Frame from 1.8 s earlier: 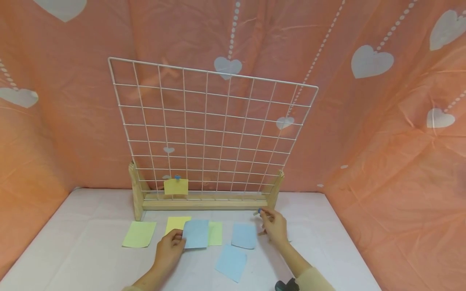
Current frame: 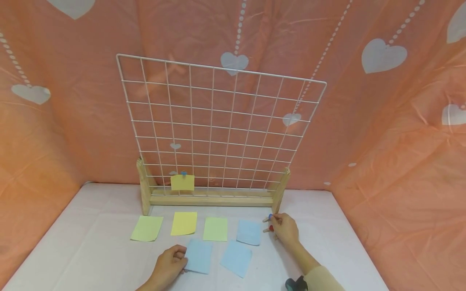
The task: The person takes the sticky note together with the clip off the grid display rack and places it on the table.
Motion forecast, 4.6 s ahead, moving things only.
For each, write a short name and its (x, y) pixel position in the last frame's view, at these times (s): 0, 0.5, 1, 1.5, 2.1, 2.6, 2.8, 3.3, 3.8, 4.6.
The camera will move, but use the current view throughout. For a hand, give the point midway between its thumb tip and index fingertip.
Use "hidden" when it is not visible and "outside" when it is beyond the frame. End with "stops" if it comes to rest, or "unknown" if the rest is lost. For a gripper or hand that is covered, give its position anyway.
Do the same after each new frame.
left hand: (183, 257) (183, 256) (176, 250) (173, 242) (166, 230) (163, 218) (164, 213) (166, 205) (166, 196) (169, 187)
right hand: (269, 217) (270, 217) (271, 214) (258, 210) (237, 202) (226, 195) (221, 192) (207, 185) (195, 179) (182, 174)

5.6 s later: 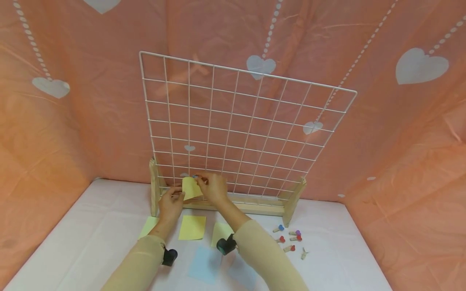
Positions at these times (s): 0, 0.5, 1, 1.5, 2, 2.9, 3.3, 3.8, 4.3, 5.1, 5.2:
yellow sticky note: (191, 188) (193, 190) (192, 194) (190, 197) (191, 202) (189, 213) (188, 218) (188, 225) (187, 232) (179, 247) (178, 249)
wooden clip with light blue top: (197, 178) (197, 177) (201, 177) (204, 181) (209, 185) (230, 197) (237, 202) (247, 206) (255, 209) (263, 215) (263, 216)
left hand: (181, 191) (180, 193) (178, 198) (176, 201) (175, 205) (173, 216) (173, 220) (173, 226) (171, 231) (164, 239) (162, 241)
right hand: (192, 176) (193, 174) (197, 175) (201, 180) (207, 185) (227, 197) (234, 202) (244, 206) (253, 209) (262, 212) (263, 212)

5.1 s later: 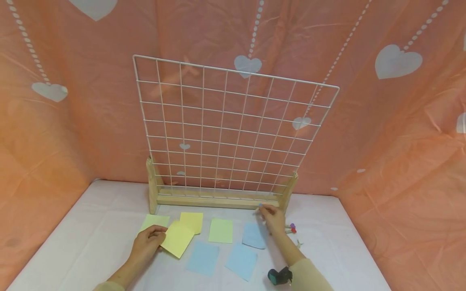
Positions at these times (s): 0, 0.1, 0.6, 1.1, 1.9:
yellow sticky note: (177, 240) (176, 243) (171, 251) (169, 255) (170, 256)
left hand: (162, 234) (161, 235) (158, 240) (157, 245) (157, 250)
right hand: (257, 206) (258, 207) (261, 209) (262, 212) (262, 214)

